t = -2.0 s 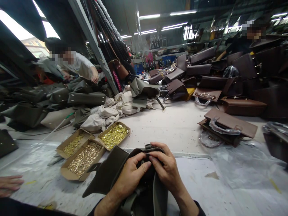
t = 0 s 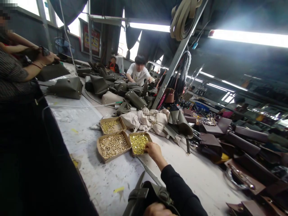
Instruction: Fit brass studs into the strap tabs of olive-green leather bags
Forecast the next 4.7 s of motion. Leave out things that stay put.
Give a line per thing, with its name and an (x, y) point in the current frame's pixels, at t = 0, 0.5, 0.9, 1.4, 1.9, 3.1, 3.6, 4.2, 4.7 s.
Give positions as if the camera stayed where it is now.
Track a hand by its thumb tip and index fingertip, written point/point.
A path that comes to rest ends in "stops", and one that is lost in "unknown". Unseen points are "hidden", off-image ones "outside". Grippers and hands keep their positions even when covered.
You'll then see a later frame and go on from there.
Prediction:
brass stud: hidden hidden hidden (198, 184) outside (197, 215) outside outside outside
right hand: (145, 150)/(146, 149) (146, 147)/(146, 147) (148, 139)/(149, 143) (200, 182)/(197, 179) outside outside outside outside outside

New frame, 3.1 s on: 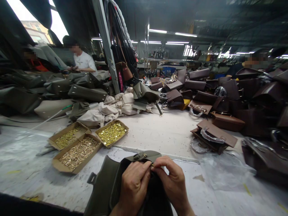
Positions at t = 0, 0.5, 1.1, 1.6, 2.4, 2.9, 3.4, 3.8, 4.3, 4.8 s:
olive-green leather bag: (135, 191) (135, 192) (133, 191) (131, 192) (128, 191) (127, 191) (128, 193) (121, 199) (122, 205) (134, 197)
brass stud: (152, 164) (153, 166) (153, 170) (154, 172) (153, 170) (154, 169) (152, 170) (149, 167) (144, 163) (139, 159)
left hand: (149, 169)/(153, 164) (148, 170)/(154, 166) (148, 170)/(154, 165) (149, 172)/(156, 167) (147, 172)/(154, 166) (148, 174)/(155, 169) (151, 176)/(155, 174) (147, 189)/(149, 188) (148, 212)/(150, 206) (138, 165)/(140, 165)
right hand: (153, 167)/(154, 170) (155, 168)/(156, 172) (155, 172)/(155, 170) (155, 173)/(155, 172) (155, 173)/(157, 174) (154, 174)/(156, 169) (152, 175)/(159, 176) (153, 162)/(151, 163) (142, 171)/(135, 168) (147, 160)/(135, 154)

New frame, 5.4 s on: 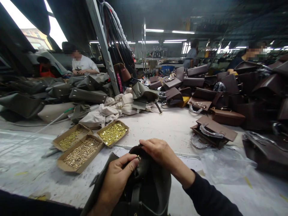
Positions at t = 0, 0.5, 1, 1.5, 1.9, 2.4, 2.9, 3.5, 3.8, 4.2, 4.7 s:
olive-green leather bag: (137, 189) (137, 188) (141, 187) (141, 183) (141, 183) (142, 183) (142, 184) (141, 185) stops
left hand: (140, 159)/(140, 158) (142, 156)/(142, 154) (143, 157)/(144, 154) (143, 155)/(140, 154) (142, 155)/(140, 154) (143, 154)/(141, 153) (142, 156)/(140, 156) (141, 157)/(137, 159) stops
right hand: (145, 149)/(140, 144) (144, 144)/(140, 143) (146, 146)/(142, 144) (146, 147)/(143, 145) (146, 148)/(143, 144) (146, 149)/(143, 145) (145, 150)/(142, 146) (144, 153)/(140, 149) stops

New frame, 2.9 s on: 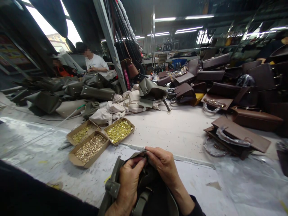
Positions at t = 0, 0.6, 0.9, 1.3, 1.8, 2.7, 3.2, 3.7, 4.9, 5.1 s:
left hand: (145, 159)/(143, 158) (144, 161)/(140, 161) (144, 161)/(140, 163) (143, 163)/(140, 164) (144, 162)/(141, 163) (144, 162)/(143, 164) (144, 162)/(142, 164) (141, 163)/(141, 164) (143, 162)/(146, 159) (143, 164)/(147, 160)
right hand: (149, 154)/(145, 149) (147, 157)/(143, 153) (147, 158)/(143, 153) (147, 159)/(143, 155) (147, 159)/(143, 155) (147, 159)/(145, 155) (145, 163)/(142, 158) (146, 161)/(144, 156) (155, 167)/(153, 166) (154, 168)/(152, 165)

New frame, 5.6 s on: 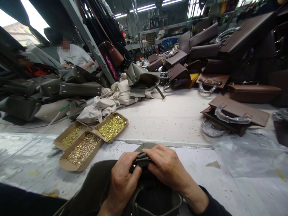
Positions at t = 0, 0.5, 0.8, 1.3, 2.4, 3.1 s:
olive-green leather bag: (137, 189) (137, 189) (137, 188) (134, 192) (127, 196) (127, 194)
left hand: (138, 162)/(142, 156) (139, 161)/(141, 157) (140, 161)/(141, 159) (137, 161)/(138, 159) (136, 174)/(136, 169) (136, 174)/(136, 167)
right hand: (151, 161)/(142, 154) (145, 161)/(142, 155) (146, 161)/(142, 153) (147, 163)/(138, 152) (145, 173)/(139, 169) (139, 175)/(140, 169)

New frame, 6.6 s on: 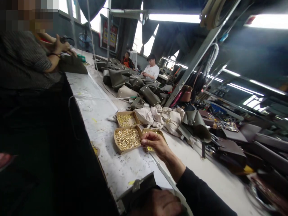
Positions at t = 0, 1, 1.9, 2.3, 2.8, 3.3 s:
olive-green leather bag: (148, 197) outside outside outside outside outside
small brass stud cap: (141, 139) outside hidden hidden hidden hidden
left hand: outside/(186, 213) outside outside outside outside outside
right hand: (141, 141)/(143, 140) outside outside outside outside outside

